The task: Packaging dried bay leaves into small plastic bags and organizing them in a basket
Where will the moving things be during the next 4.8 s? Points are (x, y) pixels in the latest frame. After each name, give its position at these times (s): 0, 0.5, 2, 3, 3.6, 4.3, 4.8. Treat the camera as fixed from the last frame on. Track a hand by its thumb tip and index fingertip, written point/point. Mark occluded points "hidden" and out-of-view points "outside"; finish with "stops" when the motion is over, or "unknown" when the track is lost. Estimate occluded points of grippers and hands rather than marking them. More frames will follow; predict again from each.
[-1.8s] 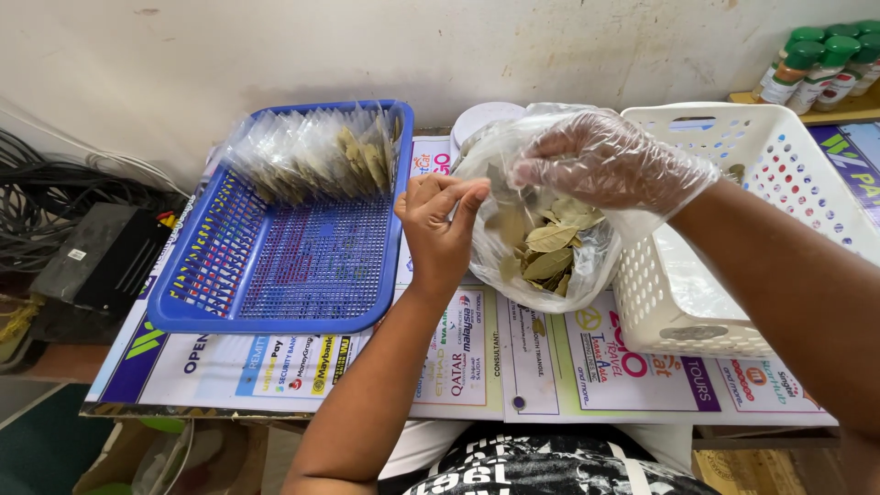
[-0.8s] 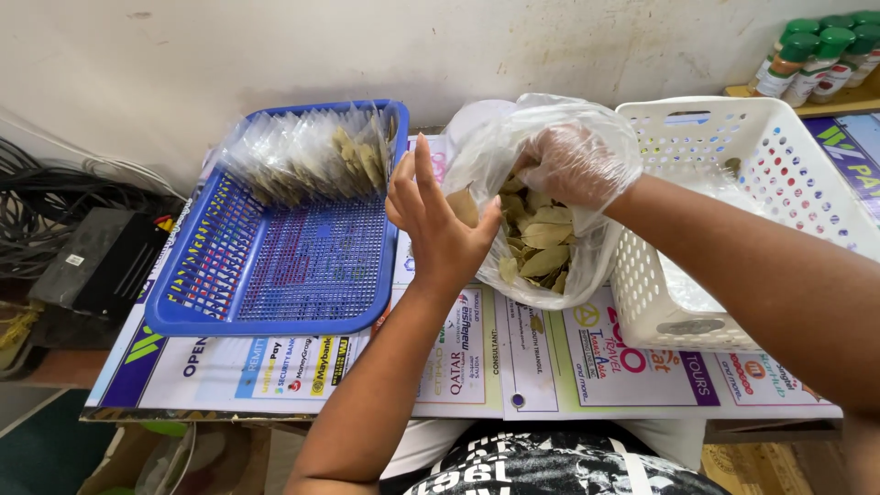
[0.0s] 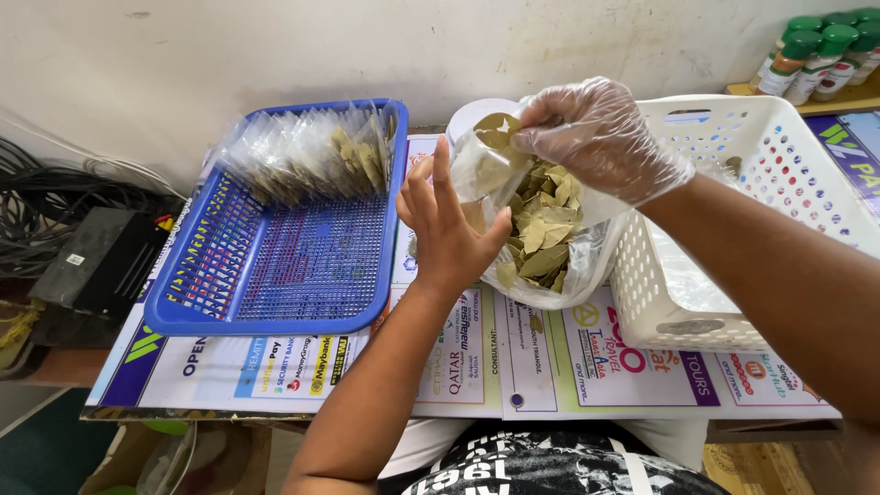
small clear plastic bag: (484, 179) (488, 186) (483, 184) (469, 173) (479, 177) (492, 182) (488, 153)
bunch of dried bay leaves: hidden hidden (516, 129) (463, 166) (477, 175) hidden hidden
bunch of dried bay leaves: hidden hidden hidden (523, 173) (556, 87) (516, 145) (540, 101)
left hand: (507, 213)/(442, 143) (513, 215)/(447, 143) (515, 216)/(438, 144) (497, 202)/(416, 139) (507, 211)/(438, 144) (518, 219)/(441, 143) (475, 187)/(413, 151)
right hand: (518, 135)/(516, 129) (525, 141)/(531, 144) (516, 143)/(526, 128) (511, 223)/(516, 186) (564, 101)/(553, 97) (526, 157)/(519, 152) (526, 125)/(517, 115)

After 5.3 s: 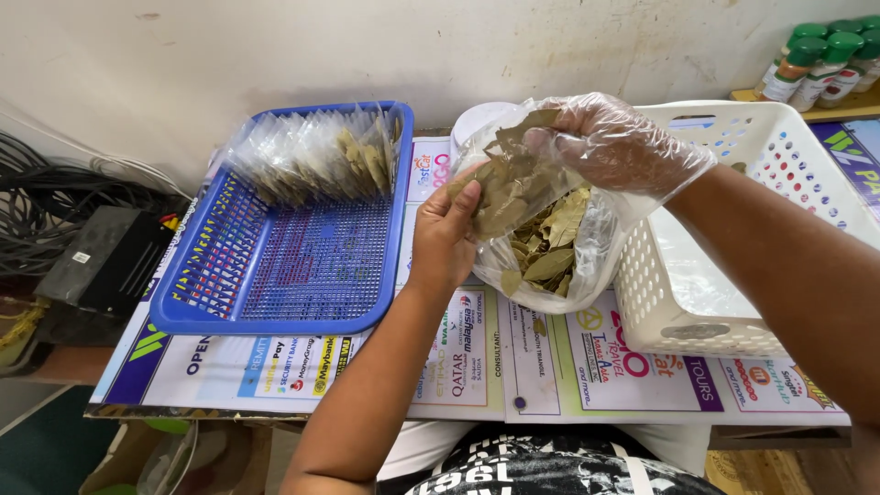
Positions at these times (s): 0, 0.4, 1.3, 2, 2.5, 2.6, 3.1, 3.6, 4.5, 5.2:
small clear plastic bag: (509, 182) (514, 186) (509, 193) (505, 187) (503, 192) (501, 186) (493, 184) (467, 162) stops
left hand: (478, 185)/(484, 163) (479, 190)/(486, 161) (488, 188)/(497, 186) (502, 201)/(505, 174) (500, 196)/(507, 176) (493, 190)/(501, 172) (475, 181)/(485, 170) (443, 174)/(452, 160) (456, 180)/(454, 164) (447, 179)/(458, 171)
right hand: (549, 152)/(518, 157) (528, 147)/(530, 142) (532, 201)/(528, 200) (513, 179)/(506, 174) (522, 213)/(526, 206) (526, 194)/(530, 187) (517, 185)/(516, 184) (564, 221)/(542, 204) (563, 101)/(571, 89) (560, 103)/(563, 101)

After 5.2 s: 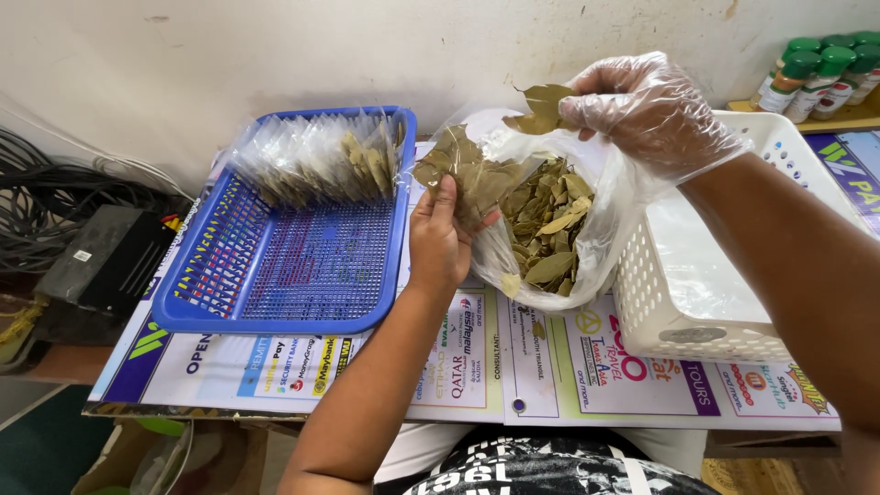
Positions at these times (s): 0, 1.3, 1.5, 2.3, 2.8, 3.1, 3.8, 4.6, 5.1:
small clear plastic bag: (470, 168) (506, 196) (509, 201) (457, 165) (485, 177) (503, 161) (340, 97) (377, 145) (369, 150)
bunch of dried bay leaves: (543, 110) (514, 192) (516, 200) hidden hidden hidden hidden hidden hidden
left hand: (450, 183)/(461, 176) (494, 195)/(502, 182) (495, 200)/(503, 186) (446, 180)/(447, 163) (466, 189)/(472, 168) (465, 195)/(443, 157) (325, 125)/(333, 88) (358, 164)/(381, 140) (361, 175)/(380, 170)
right hand: (562, 110)/(565, 108) (528, 206)/(529, 199) (528, 213)/(530, 204) (584, 74)/(587, 71) (535, 157)/(525, 144) (549, 131)/(542, 125) (534, 146)/(521, 105) (528, 157)/(516, 120) (533, 154)/(521, 125)

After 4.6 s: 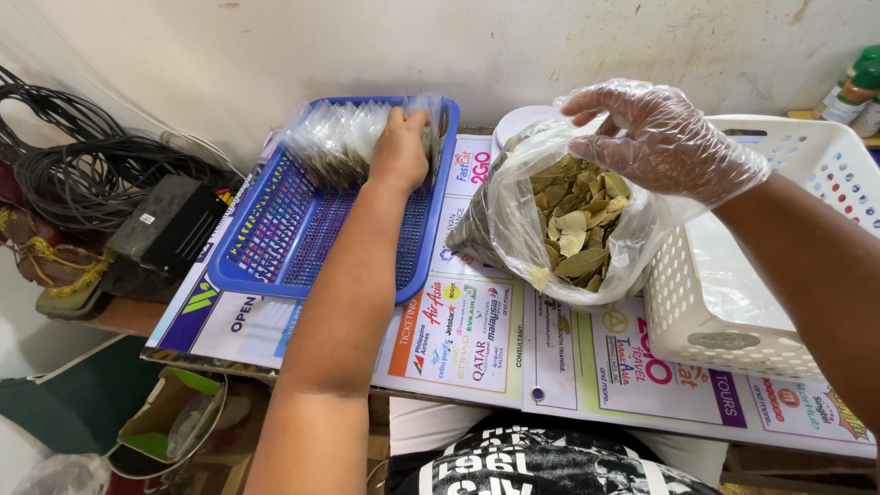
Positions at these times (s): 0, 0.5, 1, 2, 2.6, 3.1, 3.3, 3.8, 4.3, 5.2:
small clear plastic bag: hidden hidden hidden hidden hidden (734, 74) (720, 58) (752, 54) (789, 41) (535, 196)
left hand: (403, 150)/(427, 127) (404, 161)/(423, 158) (403, 162)/(431, 124) (422, 152)/(429, 126) (420, 151)/(428, 127) (420, 143)/(425, 119) (414, 134)/(418, 114) (450, 133)/(461, 117) (533, 142)/(541, 119) (529, 170)/(542, 162)
right hand: (575, 148)/(566, 111) (580, 146)/(571, 117) (629, 80)/(622, 81) (707, 211)/(686, 182) (708, 185)/(702, 184) (773, 39)/(767, 64) (791, 37)/(783, 57) (819, 58)/(806, 69) (794, 43)/(780, 49) (562, 178)/(551, 156)

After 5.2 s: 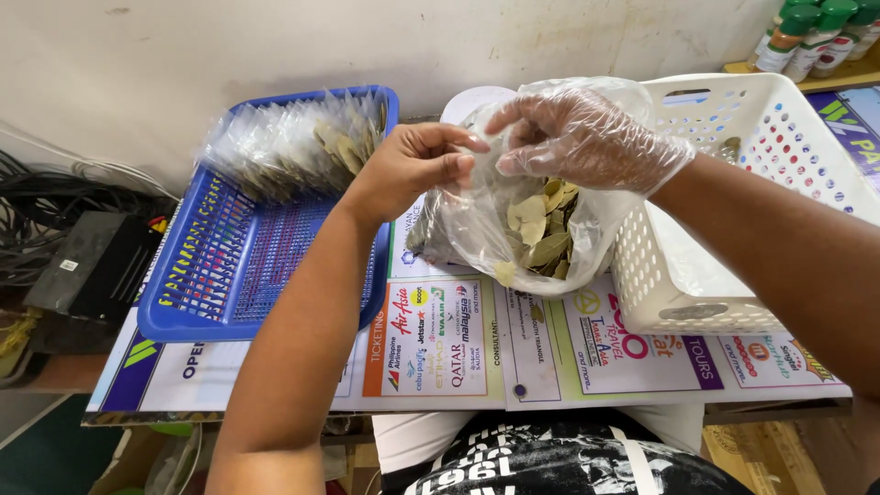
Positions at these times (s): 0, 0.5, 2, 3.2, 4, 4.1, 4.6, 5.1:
small clear plastic bag: (481, 186) (480, 182) (453, 273) (479, 169) (484, 183) (485, 183) (488, 175) (495, 184)
bunch of dried bay leaves: hidden hidden hidden hidden hidden hidden (548, 129) (542, 149)
left hand: (471, 160)/(484, 150) (474, 143)/(469, 171) (482, 177)/(488, 202) (504, 223)/(430, 148) (505, 227)/(447, 148) (505, 227)/(446, 148) (510, 228)/(444, 148) (516, 238)/(456, 151)
right hand: (506, 164)/(492, 142) (507, 158)/(498, 158) (513, 246)/(501, 251) (542, 109)/(537, 116) (555, 219)/(540, 180) (554, 214)/(548, 178) (560, 147)/(552, 129) (562, 161)/(572, 166)

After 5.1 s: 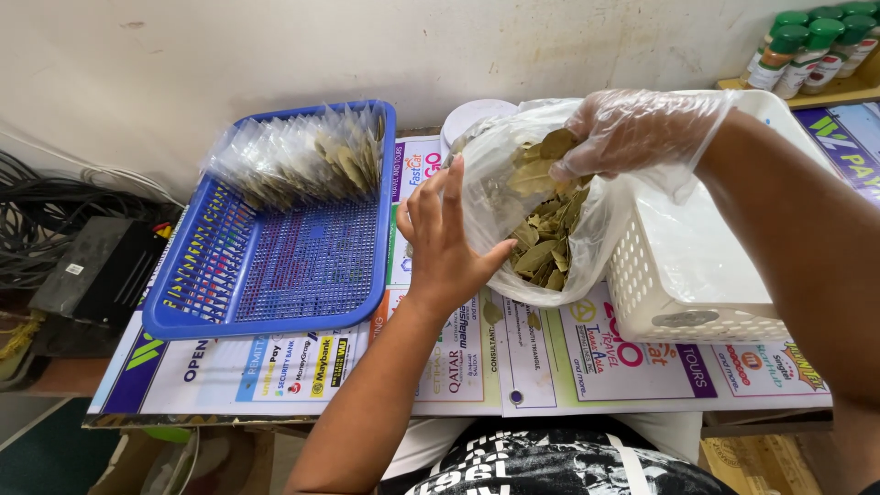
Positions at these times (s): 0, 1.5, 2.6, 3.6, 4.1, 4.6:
small clear plastic bag: (495, 195) (480, 192) (495, 190) (494, 197) (490, 175) (496, 181)
bunch of dried bay leaves: (540, 162) (472, 214) (481, 220) hidden hidden hidden
bunch of dried bay leaves: hidden (560, 185) (548, 146) (489, 213) (482, 181) (486, 190)
left hand: (515, 248)/(457, 163) (499, 232)/(429, 157) (513, 243)/(451, 159) (505, 233)/(456, 162) (468, 200)/(460, 178) (474, 202)/(467, 183)
right hand: (560, 174)/(570, 178) (560, 203)/(563, 185) (572, 125)/(533, 124) (523, 193)/(490, 184) (525, 164)/(505, 154) (521, 197)/(507, 182)

